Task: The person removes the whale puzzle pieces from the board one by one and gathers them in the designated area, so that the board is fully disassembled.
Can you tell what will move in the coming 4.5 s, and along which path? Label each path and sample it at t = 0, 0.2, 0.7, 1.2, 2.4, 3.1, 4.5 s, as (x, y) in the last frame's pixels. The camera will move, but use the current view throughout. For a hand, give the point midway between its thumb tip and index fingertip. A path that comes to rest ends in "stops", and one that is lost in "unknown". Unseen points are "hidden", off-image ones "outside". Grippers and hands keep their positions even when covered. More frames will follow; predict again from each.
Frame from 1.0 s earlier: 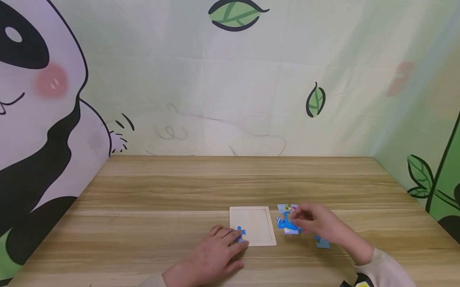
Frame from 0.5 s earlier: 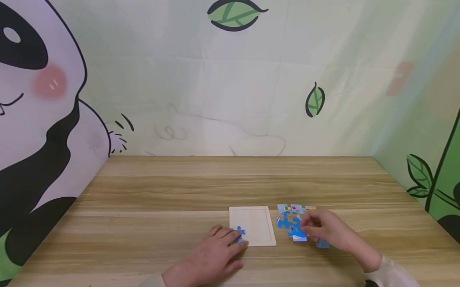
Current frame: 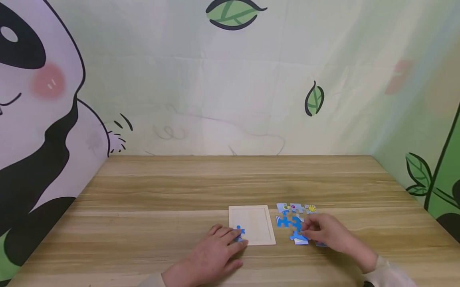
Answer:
right hand: (293, 226) (292, 226) (292, 226) (283, 218) (246, 219) (237, 223) (243, 215)

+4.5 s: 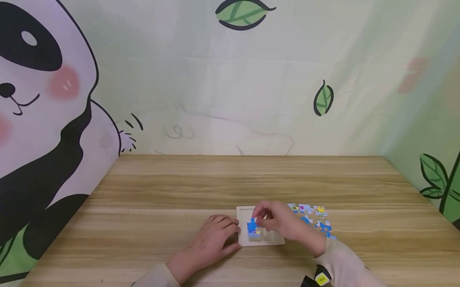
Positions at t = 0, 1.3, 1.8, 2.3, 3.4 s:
blue puzzle corner piece: (254, 230) (287, 227) (293, 237) stops
right hand: (251, 215) (280, 213) (285, 221) (284, 224) (283, 220)

